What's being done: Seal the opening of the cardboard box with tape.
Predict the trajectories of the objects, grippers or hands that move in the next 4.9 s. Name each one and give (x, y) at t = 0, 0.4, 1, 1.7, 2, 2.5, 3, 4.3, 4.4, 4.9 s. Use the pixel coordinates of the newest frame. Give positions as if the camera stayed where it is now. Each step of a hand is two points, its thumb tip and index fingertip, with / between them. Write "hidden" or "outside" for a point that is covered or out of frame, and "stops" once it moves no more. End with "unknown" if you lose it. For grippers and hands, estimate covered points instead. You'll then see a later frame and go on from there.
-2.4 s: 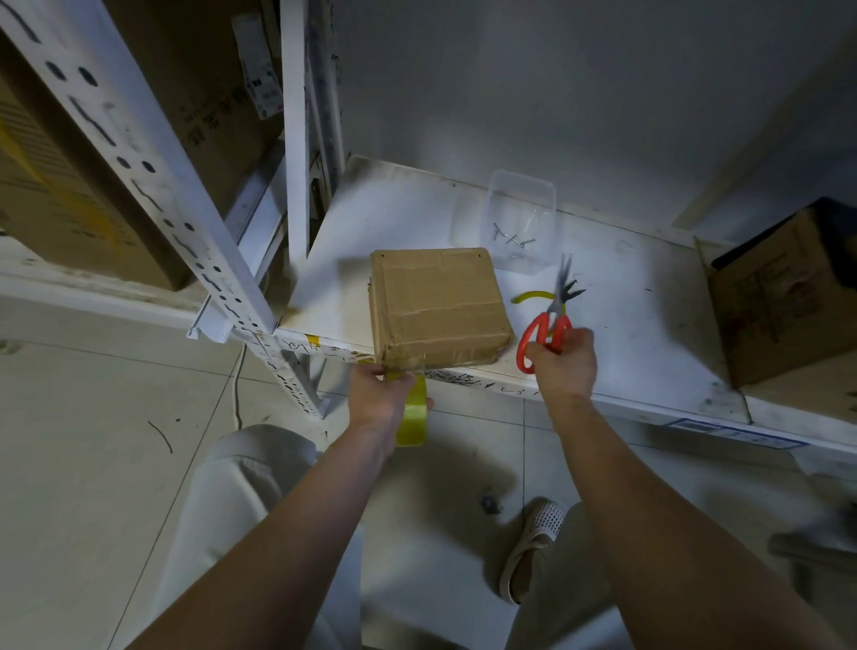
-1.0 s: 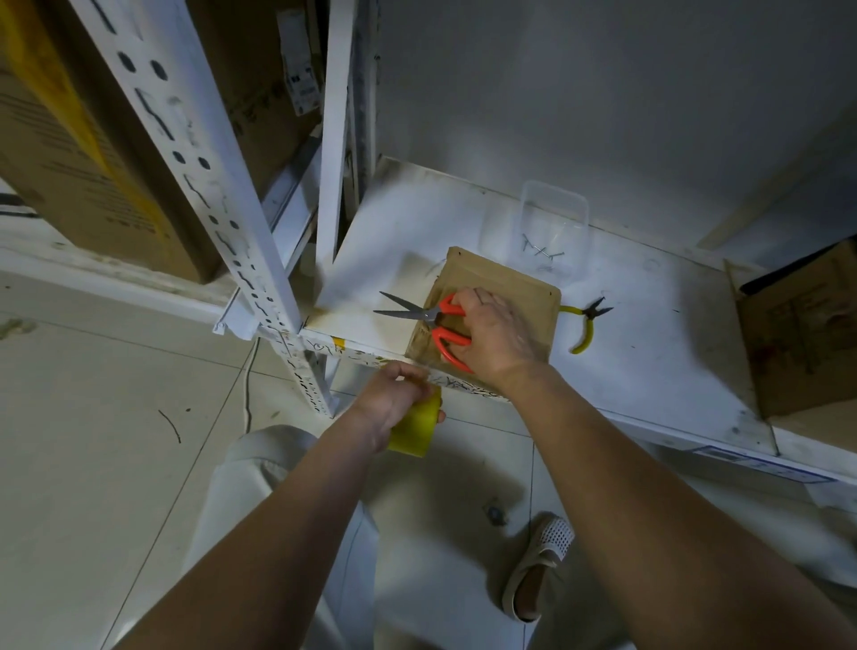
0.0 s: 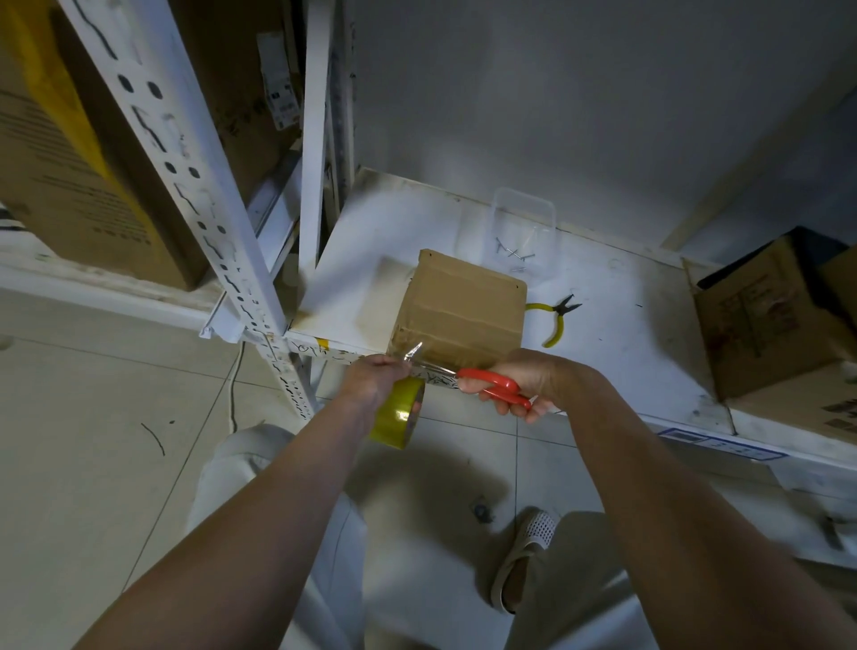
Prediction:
small cardboard box: (461, 316) (461, 316) (461, 316) (461, 316) (461, 316) (448, 296) (448, 296) (436, 299) stops
roll of yellowish tape: (398, 411) (391, 417) (368, 428) (379, 406) (374, 380) (364, 374) (363, 372) (398, 408) (409, 404) (387, 391)
red-handled scissors: (474, 381) (453, 377) (465, 374) (537, 360) (518, 348) (530, 350) stops
left hand: (414, 367)/(410, 367) (410, 375)/(407, 368) (395, 385)/(393, 386) (378, 373)/(377, 365) (370, 353)/(367, 343) (362, 347)/(359, 339) (360, 346)/(357, 334) (410, 381)/(409, 367) (413, 383)/(408, 370) (399, 355)/(393, 367)
right hand: (453, 385)/(479, 401) (436, 385)/(455, 391) (450, 404)/(462, 371) (523, 364)/(555, 367) (531, 313)/(536, 309) (411, 353)/(428, 312) (398, 335)/(423, 315) (397, 356)/(400, 357) (407, 347)/(410, 350) (407, 313)/(410, 322)

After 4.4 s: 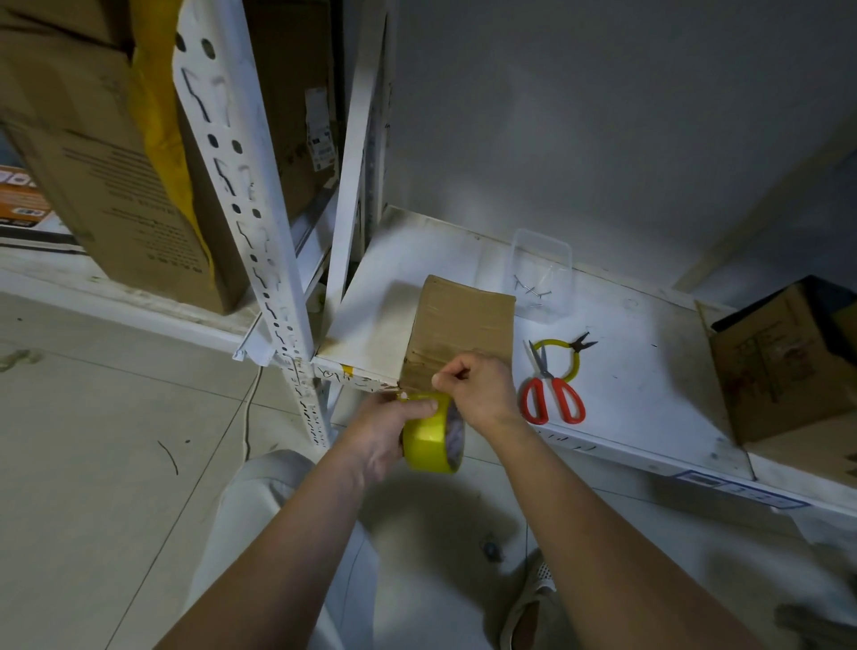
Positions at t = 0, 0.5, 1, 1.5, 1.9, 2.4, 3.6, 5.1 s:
roll of yellowish tape: (433, 433) (411, 419) (419, 413) (416, 414) (416, 415) (414, 412) (417, 419) (431, 437)
left hand: (438, 412)/(432, 399) (423, 384)/(417, 396) (415, 357)/(419, 389) (414, 356)/(416, 386) (416, 360)/(415, 388) (425, 385)/(402, 372) (434, 392)/(413, 376) (433, 401)/(424, 395)
right hand: (431, 377)/(435, 380) (432, 344)/(435, 353) (429, 327)/(434, 342) (427, 327)/(434, 341) (423, 332)/(435, 331) (422, 335)/(447, 319) (416, 370)/(429, 322) (525, 405)/(556, 406)

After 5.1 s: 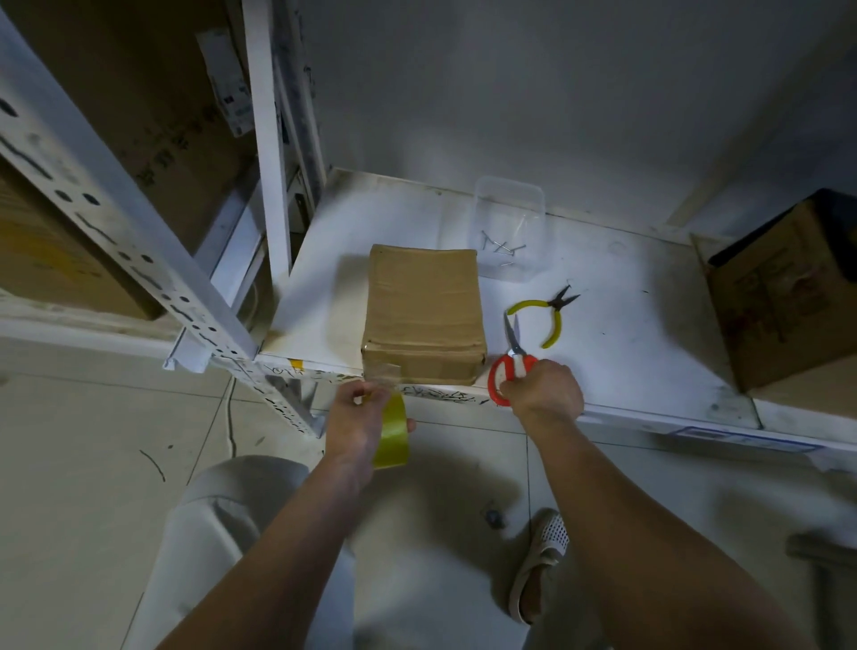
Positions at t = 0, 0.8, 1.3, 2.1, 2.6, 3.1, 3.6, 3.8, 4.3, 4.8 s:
small cardboard box: (424, 314) (424, 314) (424, 314) (424, 314) (424, 314) (411, 306) (409, 306) (409, 307) (397, 278) (401, 306)
roll of yellowish tape: (391, 432) (378, 434) (366, 438) (348, 457) (344, 423) (323, 386) (333, 378) (339, 389) (356, 368) (342, 361)
red-handled scissors: (516, 362) (464, 408) (414, 393) (473, 421) (509, 355) (498, 359) stops
left hand: (390, 390)/(378, 386) (388, 383)/(378, 386) (382, 385)/(375, 388) (364, 402)/(366, 413) (343, 398)/(344, 391) (330, 373)/(311, 351) (351, 383)/(323, 347) (346, 383)/(322, 351) (358, 361)/(335, 326) (344, 356)/(332, 320)
right hand: (501, 378)/(536, 375) (466, 413)/(474, 418) (411, 395)/(427, 397) (480, 441)/(495, 423) (523, 351)/(534, 351) (373, 369)/(398, 328) (385, 358)/(394, 315) (361, 372)/(390, 314) (438, 302)/(435, 290) (438, 292)/(487, 275)

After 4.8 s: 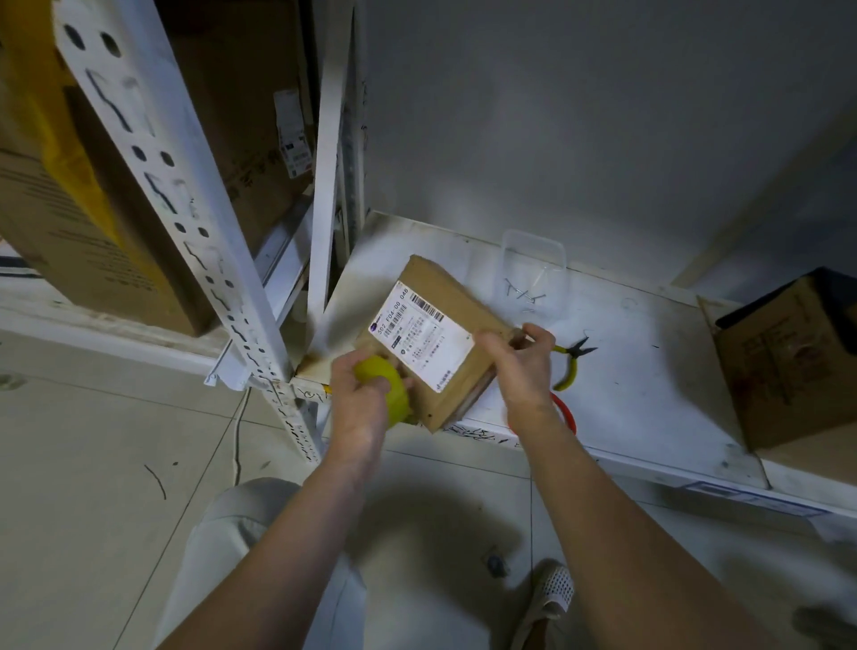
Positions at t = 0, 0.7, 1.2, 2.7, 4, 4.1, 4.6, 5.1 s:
small cardboard box: (437, 343) (453, 336) (455, 334) (455, 334) (463, 330) (464, 330) (477, 328) (486, 342)
roll of yellowish tape: (383, 390) (384, 379) (435, 416) (495, 430) (491, 439) (483, 460) (484, 450) (482, 448)
red-handled scissors: (562, 409) (562, 409) (562, 409) (562, 409) (562, 409) (562, 409) (562, 409) (548, 389)
left hand: (384, 385)/(379, 351) (383, 369)/(379, 337) (436, 365)/(445, 369) (522, 385)/(504, 385) (502, 397)/(484, 389) (498, 403)/(488, 410) (498, 404)/(487, 403) (497, 414)/(490, 403)
right hand: (475, 333)/(517, 321) (496, 335)/(497, 336) (427, 375)/(430, 360) (495, 349)/(499, 347) (483, 353)/(496, 336) (482, 352)/(496, 336) (472, 387)/(499, 335) (520, 409)/(558, 407)

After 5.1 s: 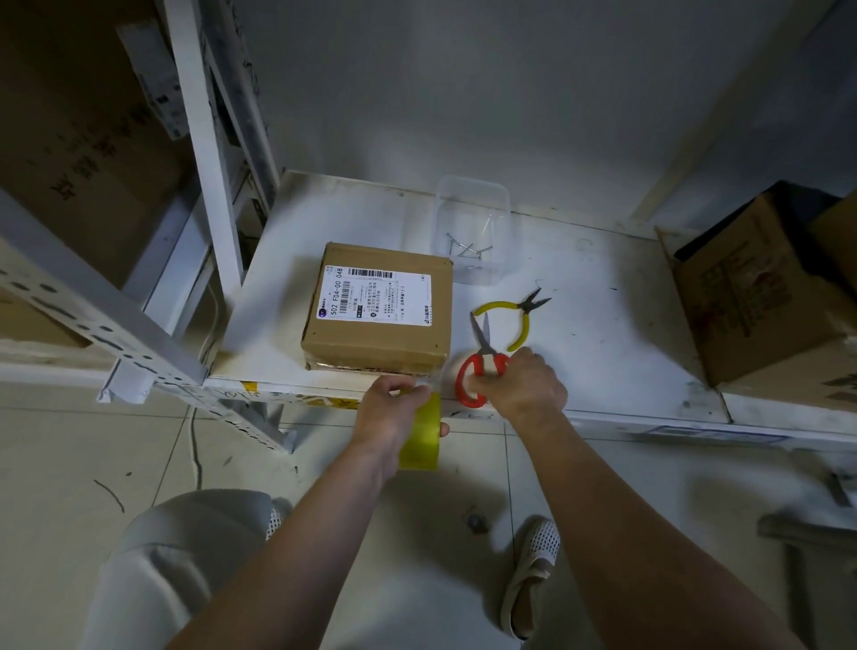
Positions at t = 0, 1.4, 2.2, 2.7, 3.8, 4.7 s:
roll of yellowish tape: (420, 432) (409, 439) (367, 466) (345, 447) (350, 433) (344, 443)
red-handled scissors: (483, 359) (477, 388) (491, 415) (489, 360) (495, 365) (495, 365)
left hand: (436, 392)/(426, 381) (426, 383)/(419, 383) (387, 408)/(387, 420) (356, 400)/(356, 402) (351, 385)/(357, 389) (346, 379)/(357, 405)
right hand: (469, 378)/(511, 369) (470, 394)/(482, 404) (485, 439)/(503, 422) (493, 373)/(514, 356) (380, 352)/(376, 341) (343, 334)/(354, 341)

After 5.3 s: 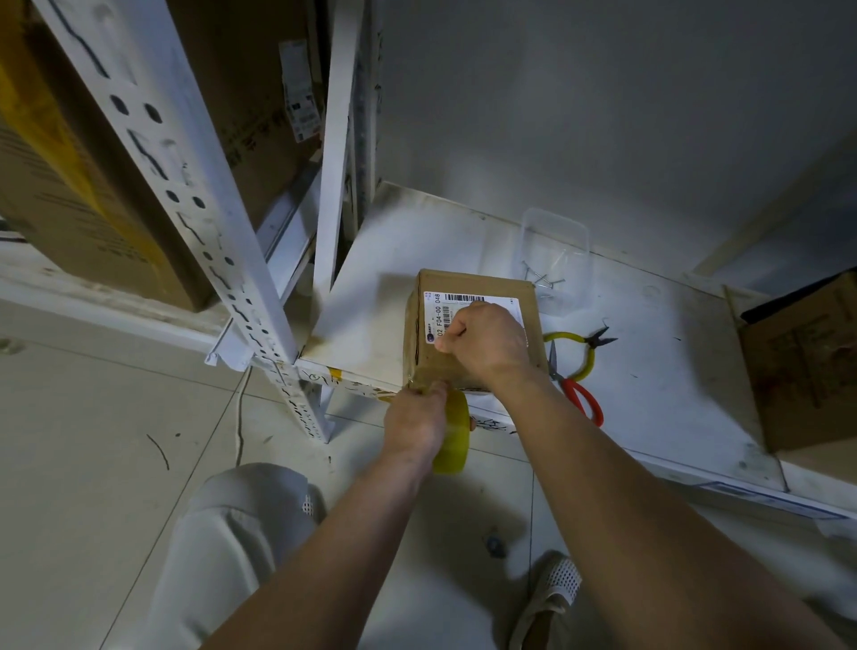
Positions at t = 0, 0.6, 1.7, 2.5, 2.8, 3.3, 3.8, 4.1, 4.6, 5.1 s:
roll of yellowish tape: (451, 432) (447, 434) (443, 441) (439, 441) (436, 441) (437, 442) (436, 475) (433, 473) stops
red-handled scissors: (568, 389) (568, 389) (568, 389) (549, 387) (550, 389) (446, 342) (442, 341) (503, 378) (519, 418) (493, 411)
left hand: (439, 373)/(447, 387) (437, 377)/(447, 394) (455, 393)/(454, 407) (449, 410)/(429, 393) (438, 400)/(425, 392) (463, 420)/(428, 403) (434, 434)/(437, 427) (447, 416)/(440, 429) (446, 413)/(438, 426) (447, 407)/(434, 417)
right hand: (437, 337)/(444, 340) (433, 338)/(446, 335) (412, 374)/(455, 314) (558, 383)/(579, 379) (532, 402)/(572, 405) (439, 362)/(466, 333) (431, 364)/(460, 329) (484, 393)/(499, 385) (508, 434)/(527, 440) (481, 423)/(502, 419)

